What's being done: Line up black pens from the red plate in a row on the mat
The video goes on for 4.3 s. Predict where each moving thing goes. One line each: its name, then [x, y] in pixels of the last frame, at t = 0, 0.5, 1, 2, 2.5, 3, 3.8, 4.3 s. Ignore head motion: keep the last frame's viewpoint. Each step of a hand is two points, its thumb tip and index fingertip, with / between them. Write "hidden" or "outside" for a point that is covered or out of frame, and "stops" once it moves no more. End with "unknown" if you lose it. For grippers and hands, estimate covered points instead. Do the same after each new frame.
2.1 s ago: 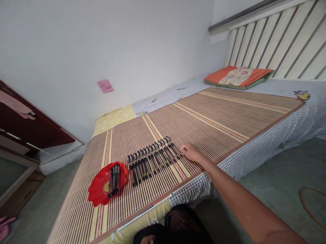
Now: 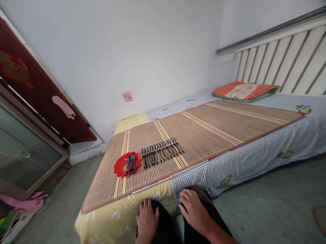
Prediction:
right hand: [182, 204]/[180, 203] [186, 191]/[192, 192] [185, 191]/[187, 194] [185, 196]/[185, 198] [177, 197]/[182, 198] [173, 194]/[177, 193] [172, 205]/[175, 203] [171, 203]/[171, 200]

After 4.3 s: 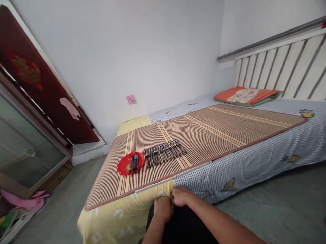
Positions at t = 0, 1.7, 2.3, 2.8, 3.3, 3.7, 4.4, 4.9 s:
black pen: hidden hidden hidden [141, 159] [170, 155] [192, 156] [191, 161] [188, 160]
clear and black pen cap: hidden hidden hidden hidden hidden [198, 146] [179, 137] [180, 139]
left hand: [173, 205]/[171, 202] [133, 163]/[131, 164] unknown
right hand: [173, 204]/[174, 201] [177, 202]/[176, 198] [173, 194]/[173, 192] [169, 195]/[169, 192] [184, 159]/[180, 161] [195, 144]/[194, 147] [178, 138]/[180, 137] [180, 137]/[179, 137]

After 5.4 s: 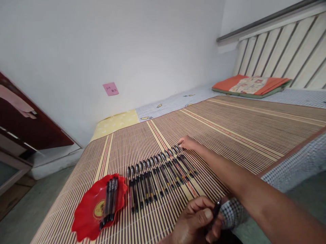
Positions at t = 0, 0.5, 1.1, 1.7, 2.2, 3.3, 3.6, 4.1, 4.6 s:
black pen: [215, 212] [196, 195] [183, 185] [182, 186] [189, 187] [197, 190] [189, 188] [181, 183] [178, 182]
black pen refill with tip: hidden hidden hidden hidden hidden [200, 174] [219, 168] [194, 177] [192, 179]
left hand: [210, 212]/[214, 214] [191, 191]/[196, 193] [183, 183]/[180, 182] [181, 184]/[187, 196] [190, 186]/[192, 198] [199, 192]/[206, 205] [202, 193]/[199, 203] [193, 190]/[193, 191] [194, 191]/[189, 192]
right hand: [180, 146]/[178, 144] [180, 145]/[179, 145] [183, 154]/[179, 158] [183, 173]/[181, 177] [187, 170]/[186, 175] [202, 160]/[200, 161] [225, 149]/[222, 151] [198, 161]/[193, 162] [192, 165]/[190, 166]

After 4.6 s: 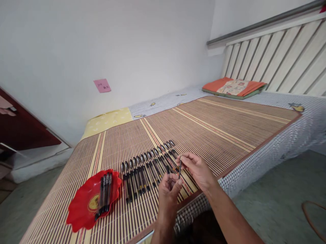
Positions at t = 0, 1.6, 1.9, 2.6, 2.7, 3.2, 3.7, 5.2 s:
black pen refill with tip: [180, 169] [182, 154] [183, 155] [184, 156] [184, 156] [184, 156] [185, 156] hidden
right hand: [180, 156]/[178, 158] [177, 146]/[179, 148] [178, 146]/[179, 149] [183, 153]/[181, 152] stops

